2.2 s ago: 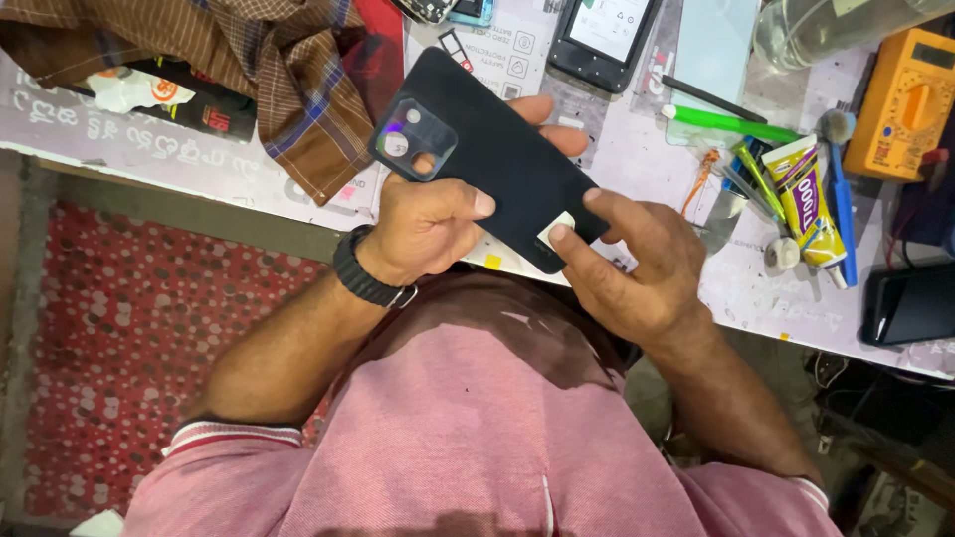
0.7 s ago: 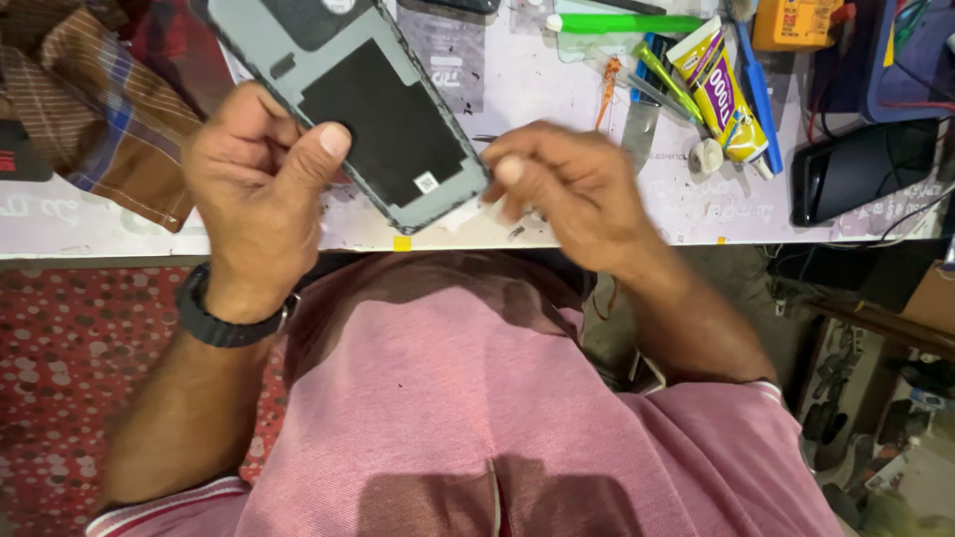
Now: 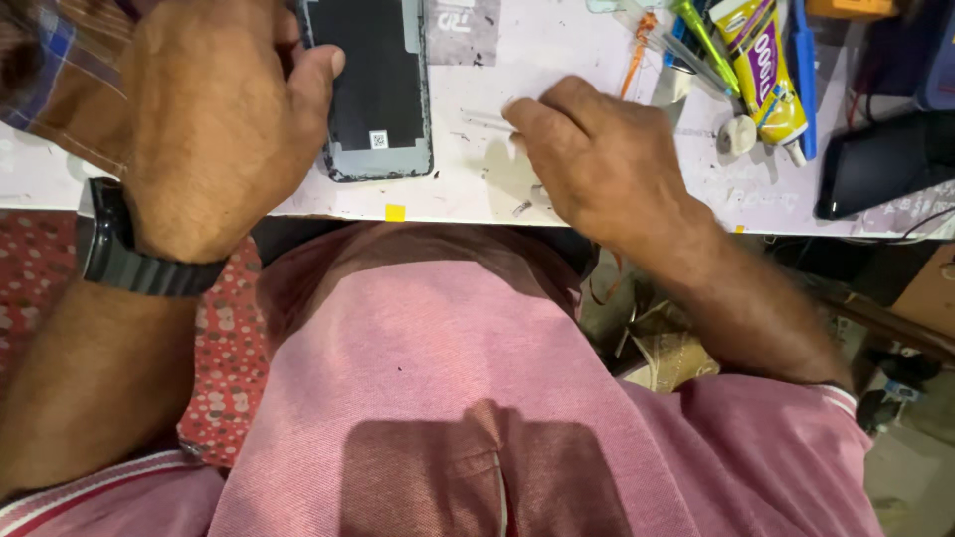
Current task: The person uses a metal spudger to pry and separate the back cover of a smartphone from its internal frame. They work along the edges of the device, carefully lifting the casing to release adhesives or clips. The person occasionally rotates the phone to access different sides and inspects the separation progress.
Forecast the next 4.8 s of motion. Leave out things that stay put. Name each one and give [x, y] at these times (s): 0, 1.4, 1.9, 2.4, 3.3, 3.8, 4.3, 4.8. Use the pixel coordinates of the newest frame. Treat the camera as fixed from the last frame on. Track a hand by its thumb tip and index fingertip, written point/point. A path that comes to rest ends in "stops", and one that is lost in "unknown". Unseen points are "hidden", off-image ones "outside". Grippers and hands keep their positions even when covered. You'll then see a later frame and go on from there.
black phone back cover: [367, 63] [257, 55] [192, 76] [127, 96] [422, 84] [436, 87] [439, 99] [446, 87]
thin metal tweezers-like pry tool: [489, 121] hidden [582, 71] [488, 105] [483, 125] [480, 136] [493, 130] [511, 104]
left hand: [326, 58]/[287, 60] [230, 77]/outside unknown
right hand: [520, 141]/[520, 115] [476, 85]/[489, 63] [595, 98]/[593, 101] [483, 158]/[487, 140] [534, 235]/[530, 228] [501, 151]/[503, 126] [515, 140]/[518, 131] [525, 113]/[535, 96]

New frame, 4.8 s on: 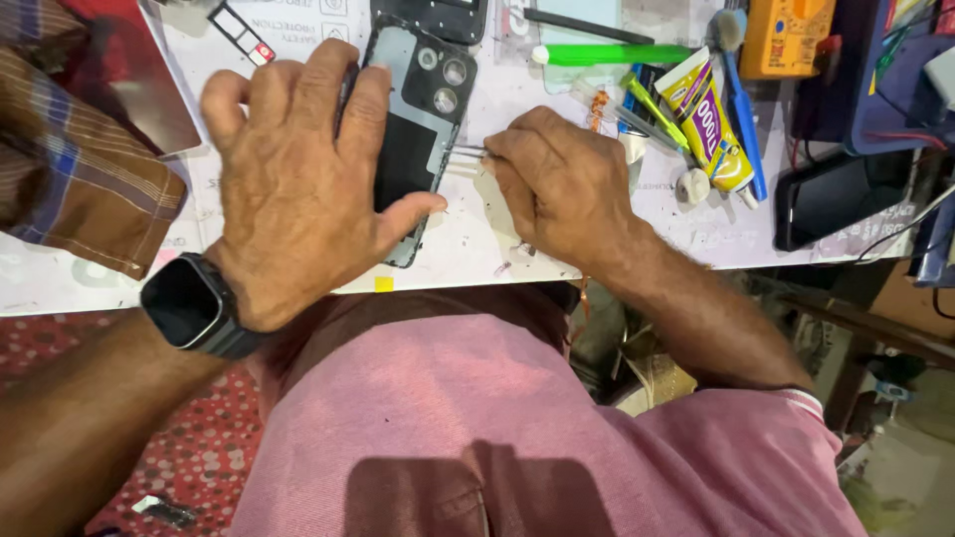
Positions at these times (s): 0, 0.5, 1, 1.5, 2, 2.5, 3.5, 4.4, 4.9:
black phone back cover: [413, 142] [402, 139] [402, 162] [406, 173] [411, 179] [413, 185] [411, 177] stops
thin metal tweezers-like pry tool: [475, 152] [465, 37] [486, 126] [475, 149] [477, 164] [472, 177] [460, 196] [454, 190] [451, 215]
left hand: [431, 202]/[378, 70] [422, 212]/[386, 111] [416, 188]/[414, 110] [407, 186]/[408, 123] [412, 203]/[424, 144] [413, 207]/[424, 151] [402, 194]/[406, 151] [406, 189]/[405, 138] [411, 181]/[399, 145]
right hand: [488, 159]/[496, 145] [483, 53]/[498, 29] [504, 136]/[509, 123] [507, 160]/[502, 151] [500, 172]/[498, 164] [501, 192]/[497, 178] [485, 195]/[489, 200] [491, 182]/[489, 191] [463, 224]/[485, 248]

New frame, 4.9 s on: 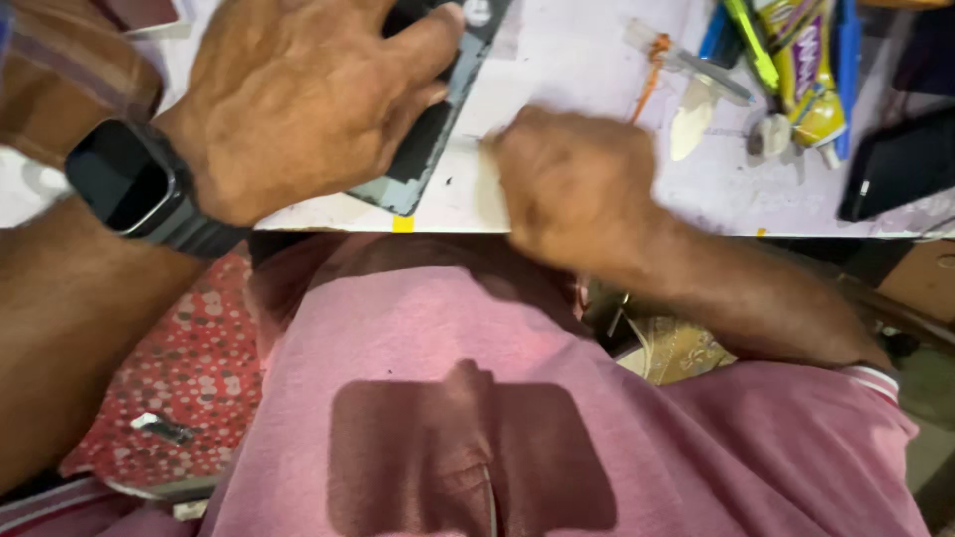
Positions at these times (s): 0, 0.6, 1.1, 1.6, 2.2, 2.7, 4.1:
thin metal tweezers-like pry tool: [477, 142] [478, 132] [479, 123] [466, 153] hidden hidden [498, 82]
right hand: [490, 153]/[513, 184] [496, 160]/[496, 162] [505, 150]/[508, 151] [488, 158]/[495, 157] [502, 135]/[513, 159] [523, 125]/[519, 113] [522, 123]/[529, 135]

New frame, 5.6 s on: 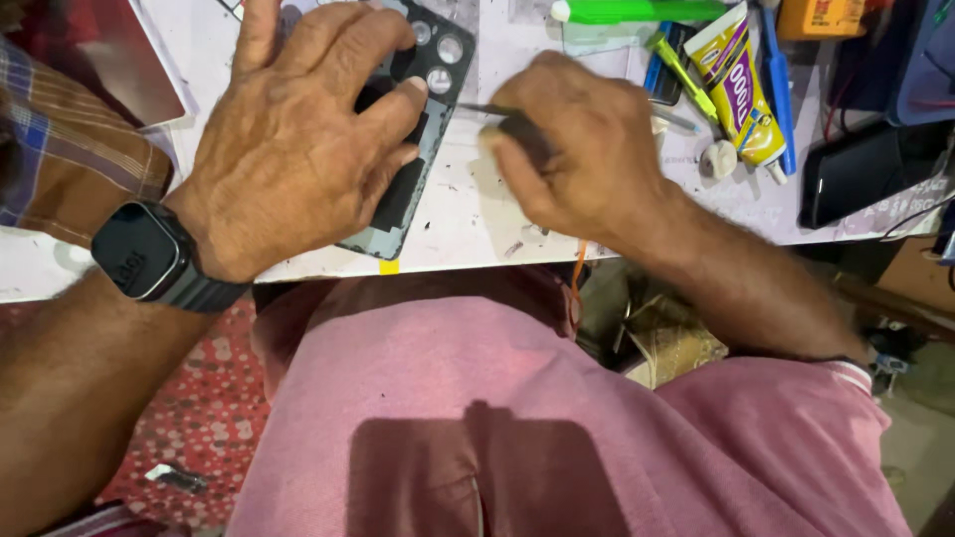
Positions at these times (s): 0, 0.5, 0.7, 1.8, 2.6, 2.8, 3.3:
thin metal tweezers-like pry tool: [489, 109] [439, 149] [445, 142] [474, 110] [484, 122] [479, 111] [456, 153]
right hand: [496, 136]/[507, 112] [462, 129]/[459, 116] [498, 260]/[500, 245] [499, 131]/[493, 110] [511, 138]/[520, 149] [506, 124]/[504, 124] [478, 160]/[485, 164]

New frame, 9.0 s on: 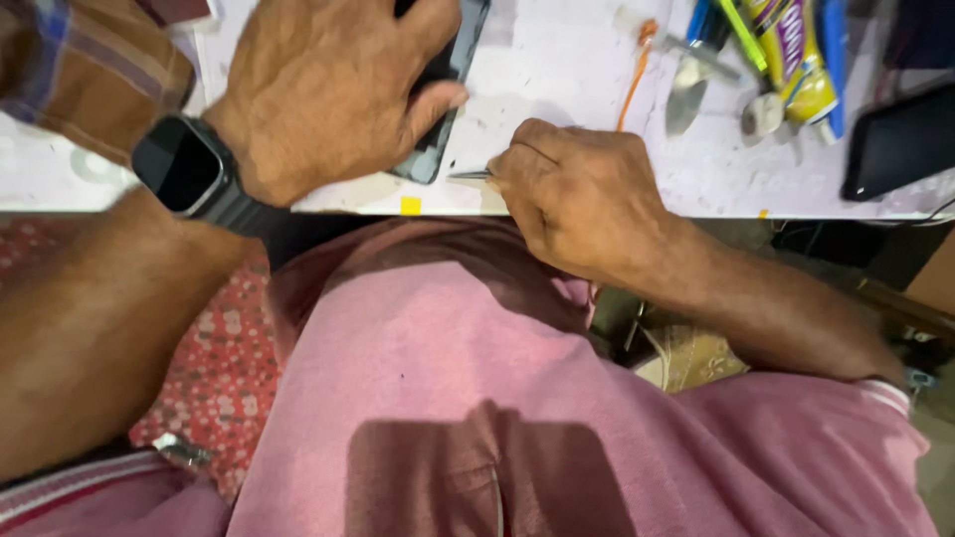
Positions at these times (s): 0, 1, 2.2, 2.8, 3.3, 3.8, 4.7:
black phone back cover: [433, 75] [430, 98] [409, 77] [405, 84] stops
thin metal tweezers-like pry tool: [476, 175] [529, 124] [483, 126] [488, 152] [484, 153] [483, 133] [495, 158]
left hand: [461, 96]/[444, 14] [450, 83]/[419, 48] [446, 114]/[399, 32] [422, 123]/[386, 26] [422, 123]/[394, 27] [423, 118]/[398, 28] [411, 132]/[371, 31]
right hand: [507, 180]/[502, 169] [550, 123]/[552, 111] [517, 123]/[510, 114] [520, 150]/[512, 135] [524, 152]/[513, 147] [524, 135]/[518, 137] [522, 156]/[536, 165]

